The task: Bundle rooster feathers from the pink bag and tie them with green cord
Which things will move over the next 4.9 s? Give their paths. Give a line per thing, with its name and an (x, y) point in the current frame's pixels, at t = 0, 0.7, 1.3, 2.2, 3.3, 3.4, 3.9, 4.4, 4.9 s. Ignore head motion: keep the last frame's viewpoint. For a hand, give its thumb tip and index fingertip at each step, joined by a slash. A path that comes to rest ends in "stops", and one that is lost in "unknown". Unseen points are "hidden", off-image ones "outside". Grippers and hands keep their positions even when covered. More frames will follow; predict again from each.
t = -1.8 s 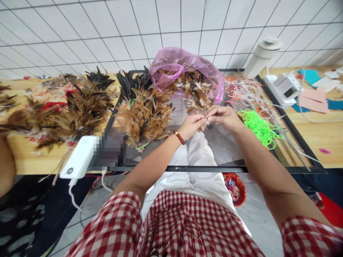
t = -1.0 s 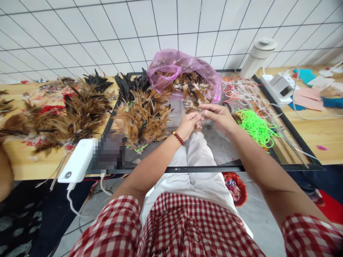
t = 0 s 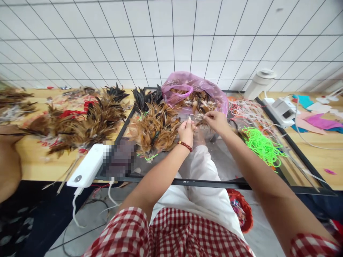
small bundle of brown rooster feathers: (192, 126) (201, 128) (195, 126) (202, 127) (200, 129) (201, 130) (203, 132) (207, 134) (208, 134)
left hand: (192, 117)/(194, 122) (204, 119)/(204, 121) (197, 115)/(196, 119) (203, 117)/(201, 122) (202, 120)/(201, 125) (203, 120)/(202, 125) (206, 122)/(206, 128) (213, 124)/(209, 130) (214, 126)/(210, 131)
right hand: (204, 118)/(202, 119) (202, 122)/(206, 129) (209, 131)/(212, 130) (203, 125)/(204, 127) (203, 131)/(203, 128) (207, 126)/(205, 123) (216, 124)/(217, 125) (209, 123)/(210, 123) (213, 125)/(209, 126)

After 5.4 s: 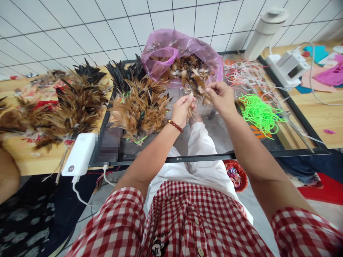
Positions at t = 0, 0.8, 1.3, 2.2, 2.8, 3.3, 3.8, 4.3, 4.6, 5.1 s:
small bundle of brown rooster feathers: (191, 106) (185, 103) (191, 105) (196, 107) (190, 105) (184, 104) (187, 104) (193, 109) stops
left hand: (194, 92)/(194, 99) (184, 89)/(186, 96) (192, 91)/(192, 96) (200, 97)/(198, 104) (192, 91)/(191, 101) (183, 88)/(185, 99) (188, 89)/(187, 98) (196, 92)/(193, 103) stops
right hand: (202, 90)/(203, 94) (202, 104)/(205, 105) (198, 98)/(203, 102) (200, 94)/(197, 95) (203, 93)/(205, 95) (198, 101)/(199, 103) (193, 96)/(197, 100) (196, 91)/(201, 98) (201, 92)/(207, 98) (204, 95)/(206, 99)

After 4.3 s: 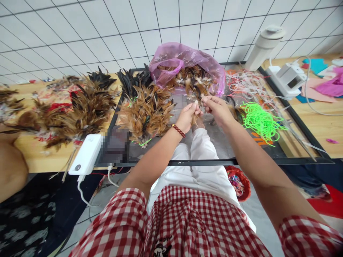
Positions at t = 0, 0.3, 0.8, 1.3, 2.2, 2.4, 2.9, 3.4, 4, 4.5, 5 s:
small bundle of brown rooster feathers: (196, 114) (196, 115) (196, 114) (199, 114) (193, 112) (180, 107) (180, 107) (181, 107) (193, 110) (198, 113) (202, 114)
left hand: (199, 99)/(196, 109) (199, 100)/(197, 110) (199, 99)/(198, 108) (204, 102)/(203, 111) (195, 99)/(194, 107) (180, 97)/(182, 104) (180, 98)/(183, 104) (181, 97)/(183, 104) (195, 99)/(195, 106) (201, 102)/(200, 108) (209, 105)/(206, 113)
right hand: (199, 99)/(204, 104) (204, 99)/(209, 104) (206, 102)/(209, 106) (200, 104)/(204, 105) (205, 96)/(206, 101) (203, 102)/(201, 103) (201, 98)/(198, 99) (203, 111)/(206, 113) (200, 110)/(206, 113) (196, 111)/(204, 112) (203, 105)/(206, 105)

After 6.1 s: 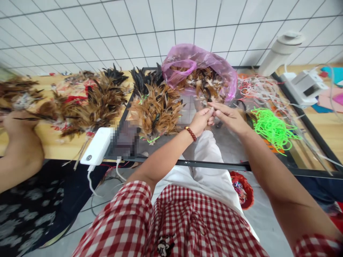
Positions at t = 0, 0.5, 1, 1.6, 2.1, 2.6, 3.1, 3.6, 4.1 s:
small bundle of brown rooster feathers: (210, 115) (211, 119) (208, 113) (210, 117) (207, 115) (203, 112) (201, 109) (198, 109) (202, 114)
short neon green cord: hidden hidden hidden hidden hidden hidden hidden (207, 104) (207, 111)
left hand: (217, 106)/(213, 115) (219, 111)/(214, 119) (212, 100)/(210, 104) (218, 112)/(214, 118) (210, 108)/(210, 114) (206, 104)/(206, 109) (206, 93)/(203, 103) (203, 99)/(200, 109) (205, 112)/(203, 119)
right hand: (215, 112)/(208, 105) (222, 103)/(224, 107) (217, 107)/(217, 109) (214, 108)/(214, 110) (236, 100)/(238, 100) (252, 85)/(254, 89) (226, 124)/(226, 123) (208, 103)/(204, 97) (212, 109)/(208, 112)

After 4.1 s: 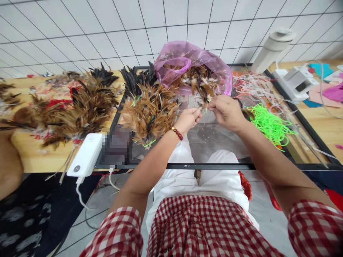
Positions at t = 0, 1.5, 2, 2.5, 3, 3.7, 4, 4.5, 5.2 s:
small bundle of brown rooster feathers: (199, 113) (198, 117) (203, 120) (193, 110) (203, 114) (197, 111) (199, 111) (201, 112) (204, 113)
short neon green cord: (205, 110) (203, 108) (206, 120) (199, 108) (206, 114) (195, 103) (201, 106) (203, 108) (201, 111)
left hand: (202, 111)/(201, 118) (206, 106)/(203, 114) (206, 121)/(202, 125) (198, 98)/(196, 109) (210, 109)/(205, 117) (202, 99)/(199, 109) (206, 104)/(201, 110) (206, 105)/(203, 114) (206, 111)/(202, 121)
right hand: (210, 108)/(206, 111) (203, 106)/(204, 112) (201, 115)/(203, 118) (201, 114)/(204, 118) (207, 110)/(209, 111) (201, 113)/(200, 103) (204, 109)/(207, 110) (208, 106)/(209, 106) (206, 111)/(203, 104)

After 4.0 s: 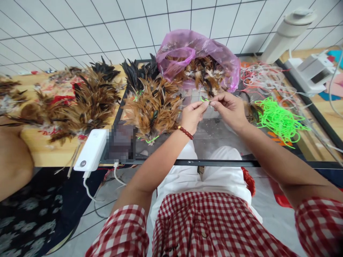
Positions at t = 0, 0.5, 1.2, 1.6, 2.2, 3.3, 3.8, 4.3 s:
short neon green cord: (206, 101) (208, 103) (206, 106) (208, 105) (201, 108) (213, 108) (210, 108) (209, 108)
left hand: (211, 99)/(206, 106) (211, 100)/(209, 110) (211, 107)/(207, 117) (213, 104)/(210, 116) (211, 106)/(208, 107) (213, 104)/(209, 109) (209, 105)/(206, 108) (210, 103)/(210, 107)
right hand: (209, 104)/(212, 105) (214, 101)/(215, 101) (211, 106)/(208, 99) (214, 102)/(213, 103) (209, 110)/(209, 108) (207, 113)/(206, 111) (208, 110)/(209, 110) (209, 107)/(208, 114)

